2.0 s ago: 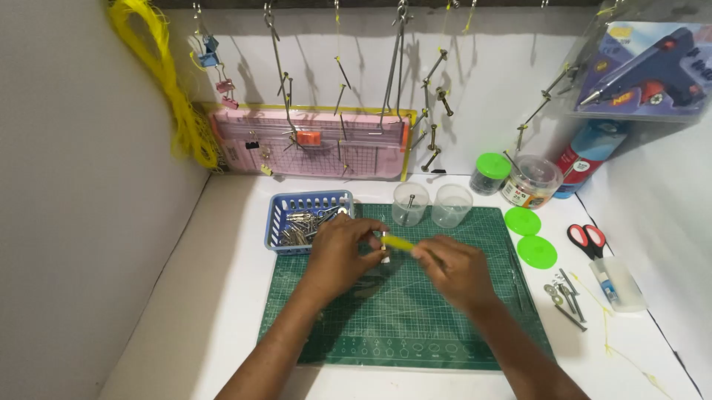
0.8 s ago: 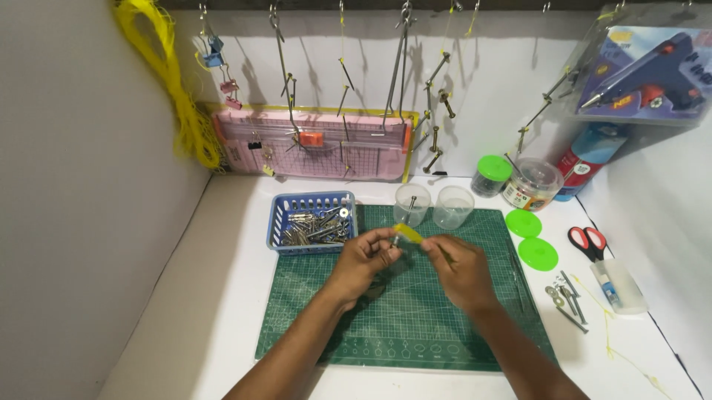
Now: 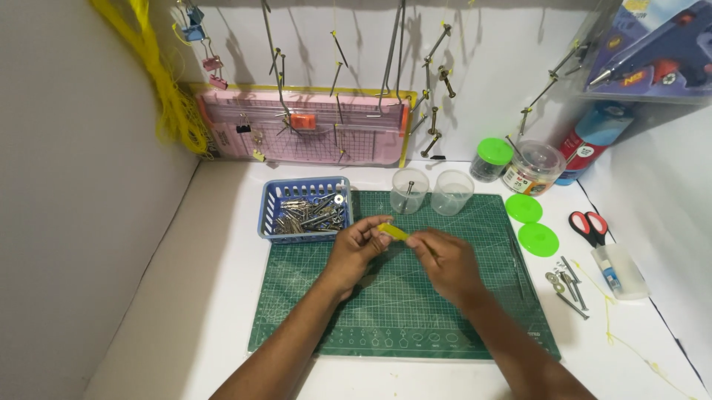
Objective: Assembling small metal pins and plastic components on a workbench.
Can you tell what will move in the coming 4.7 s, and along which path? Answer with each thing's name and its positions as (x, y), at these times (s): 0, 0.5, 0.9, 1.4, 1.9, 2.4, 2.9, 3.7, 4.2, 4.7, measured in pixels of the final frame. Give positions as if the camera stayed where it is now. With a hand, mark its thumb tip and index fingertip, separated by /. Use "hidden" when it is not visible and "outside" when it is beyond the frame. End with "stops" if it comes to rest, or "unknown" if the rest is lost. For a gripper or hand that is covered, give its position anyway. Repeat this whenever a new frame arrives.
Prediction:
yellow toothbrush: (403, 237) (413, 229) (415, 226) (412, 231) (410, 234) (405, 239) (408, 241) (401, 246) (414, 231) (406, 238)
left hand: (388, 237)/(391, 221) (388, 240)/(392, 224) (383, 239)/(388, 224) (382, 238)/(386, 223) (385, 241)/(387, 220) (391, 247)/(389, 223) (396, 251)/(393, 228) (393, 250)/(394, 227) (392, 248)/(391, 225) (390, 240)/(394, 220)
right hand: (410, 243)/(410, 238) (421, 236)/(422, 233) (422, 232)/(423, 230) (421, 236)/(422, 232) (417, 241)/(417, 236) (411, 245)/(413, 239) (411, 245)/(414, 241) (405, 251)/(408, 246) (420, 237)/(420, 235) (413, 242)/(415, 239)

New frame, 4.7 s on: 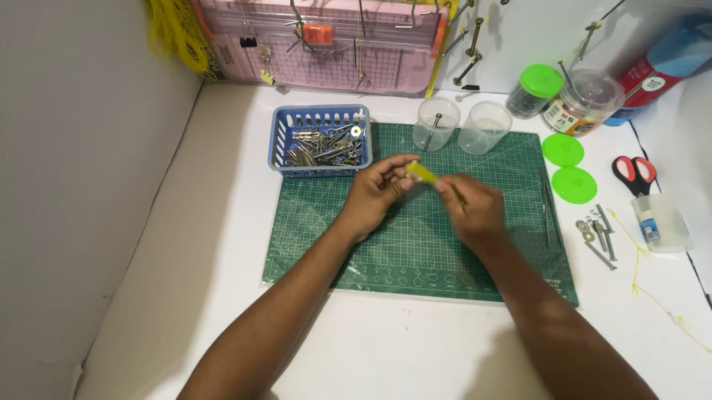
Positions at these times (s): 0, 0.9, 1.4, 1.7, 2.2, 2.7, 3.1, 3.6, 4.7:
yellow toothbrush: (431, 179) (448, 167) (440, 169) (446, 180) (447, 165) (439, 175) (433, 175) (446, 170) (447, 162)
small silver bolt: (408, 176) (412, 173) (415, 165) (422, 189) (420, 180) (413, 171) (416, 176) (407, 165) (410, 168)
left hand: (412, 180)/(418, 157) (403, 169)/(421, 168) (410, 177)/(418, 161) (424, 197)/(420, 174) (419, 190)/(418, 177) (411, 180)/(409, 172) (418, 183)/(412, 172) (407, 179)/(403, 169) (403, 174)/(404, 170)
right hand: (438, 184)/(440, 180) (453, 174)/(453, 173) (446, 175)/(444, 175) (432, 189)/(432, 190) (453, 176)/(438, 183) (450, 177)/(443, 182) (443, 178)/(437, 182) (456, 174)/(449, 175) (457, 167)/(451, 167)

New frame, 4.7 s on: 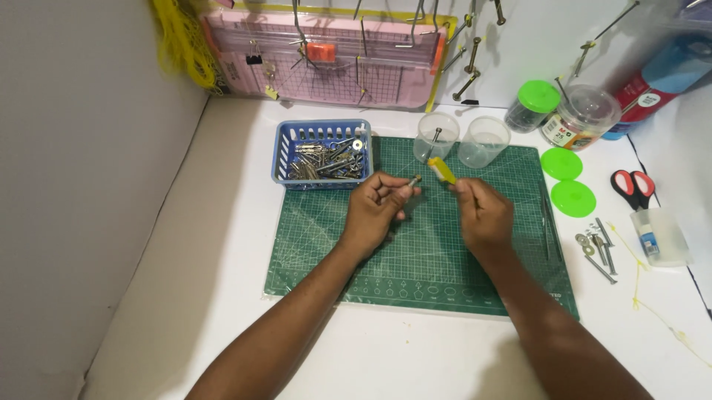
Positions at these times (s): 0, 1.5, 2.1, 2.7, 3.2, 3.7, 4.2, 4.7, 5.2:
yellow toothbrush: (449, 178) (441, 183) (453, 166) (438, 179) (435, 181) (448, 175) (440, 176) (439, 183) (447, 179)
small silver bolt: (413, 182) (414, 179) (432, 190) (415, 176) (419, 174) (419, 171) (423, 178) (415, 180) (418, 182)
left hand: (406, 189)/(407, 185) (409, 178)/(408, 179) (431, 201)/(429, 187) (411, 181)/(412, 176) (412, 179)/(413, 176) (414, 182)/(413, 178) (419, 186)/(416, 182) (416, 188)/(412, 178) (408, 184)/(410, 187)
right hand: (459, 183)/(453, 182) (453, 187)/(451, 186) (442, 182)/(438, 181) (448, 182)/(443, 186) (441, 185)/(442, 186) (459, 179)/(451, 187) (449, 178)/(444, 183) (448, 188)/(445, 191) (453, 184)/(452, 186)

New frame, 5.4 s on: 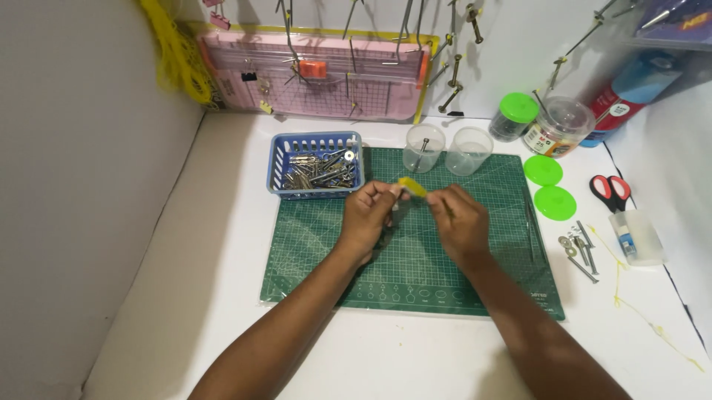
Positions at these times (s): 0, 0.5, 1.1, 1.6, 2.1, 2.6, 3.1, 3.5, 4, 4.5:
yellow toothbrush: (422, 192) (431, 189) (443, 182) (431, 192) (432, 191) (422, 194) (432, 190) (417, 198) (432, 186) (417, 196)
left hand: (395, 188)/(399, 194) (400, 192)/(398, 188) (398, 194)/(395, 185) (408, 199)/(409, 184) (398, 194)/(399, 167) (407, 198)/(400, 169) (408, 200)/(396, 175) (405, 199)/(395, 175) (401, 197)/(391, 174) (400, 197)/(390, 174)
right hand: (429, 197)/(430, 196) (437, 193)/(434, 195) (450, 186)/(447, 189) (438, 196)/(434, 199) (439, 196)/(435, 197) (430, 198)/(430, 199) (439, 195)/(438, 194) (422, 201)/(428, 199) (438, 192)/(439, 192) (424, 201)/(427, 200)

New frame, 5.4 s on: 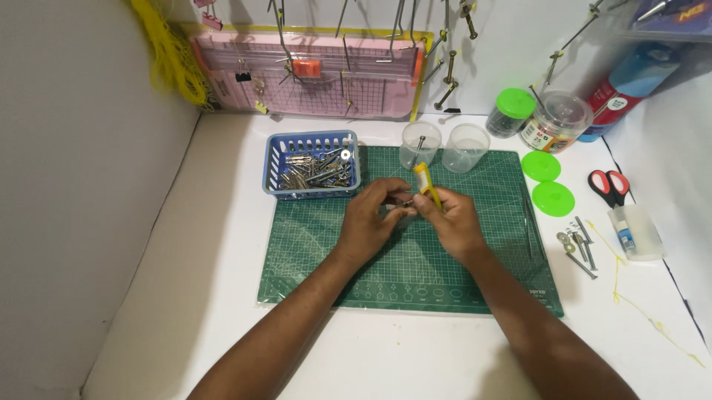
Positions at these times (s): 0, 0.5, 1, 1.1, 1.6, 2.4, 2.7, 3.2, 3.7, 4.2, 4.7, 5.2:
yellow toothbrush: (429, 186) (438, 180) (415, 192) (422, 185) (418, 191) (420, 183) (421, 184) (426, 182) (419, 188) (424, 188) (420, 188) (416, 191)
small silver bolt: (407, 203) (415, 199) (405, 186) (402, 186) (401, 183) (395, 181) (398, 184) (401, 186) (400, 190) stops
left hand: (412, 212)/(405, 187) (413, 209)/(410, 196) (400, 199)/(396, 182) (402, 199)/(398, 185) (398, 194)/(394, 177) (396, 190)/(393, 181) (400, 193)/(394, 183) (402, 200)/(392, 190) stops
right hand: (418, 198)/(412, 201) (427, 192)/(423, 204) (419, 198)/(418, 200) (427, 191)/(427, 195) (420, 196)/(424, 196) (421, 191)/(424, 190) (423, 190)/(425, 190) (430, 189)/(430, 192) (422, 193)/(422, 196) (426, 194)/(427, 198) (422, 196)/(426, 198) (421, 197)/(424, 199)

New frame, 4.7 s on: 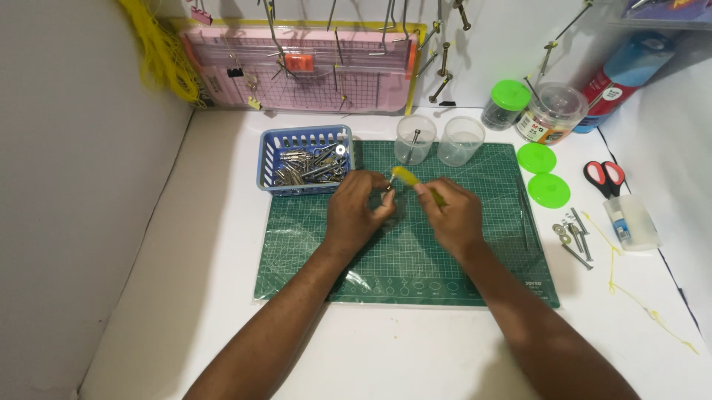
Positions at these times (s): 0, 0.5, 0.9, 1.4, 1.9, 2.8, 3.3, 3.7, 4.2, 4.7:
yellow toothbrush: (414, 182) (410, 185) (405, 190) (423, 176) (422, 174) (425, 174) (426, 173) (413, 177) (408, 182) (424, 172)
small silver bolt: (389, 184) (390, 186) (391, 181) (389, 181) (395, 188) (410, 197) (411, 194) (395, 180) (395, 180) (402, 181)
left hand: (392, 196)/(381, 185) (393, 196)/(383, 186) (391, 195)/(381, 185) (388, 192)/(380, 187) (397, 203)/(387, 193) (403, 204)/(403, 195) (406, 203)/(406, 196) (393, 190)/(390, 183) (392, 188)/(388, 183) (403, 200)/(395, 189)
right hand: (416, 190)/(420, 192) (415, 191)/(418, 193) (407, 196)/(413, 197) (425, 183)/(428, 185) (424, 182)/(420, 190) (420, 188)/(417, 197) (421, 186)/(417, 195) (420, 185)/(412, 190) (413, 190)/(414, 187) (428, 181)/(428, 181)

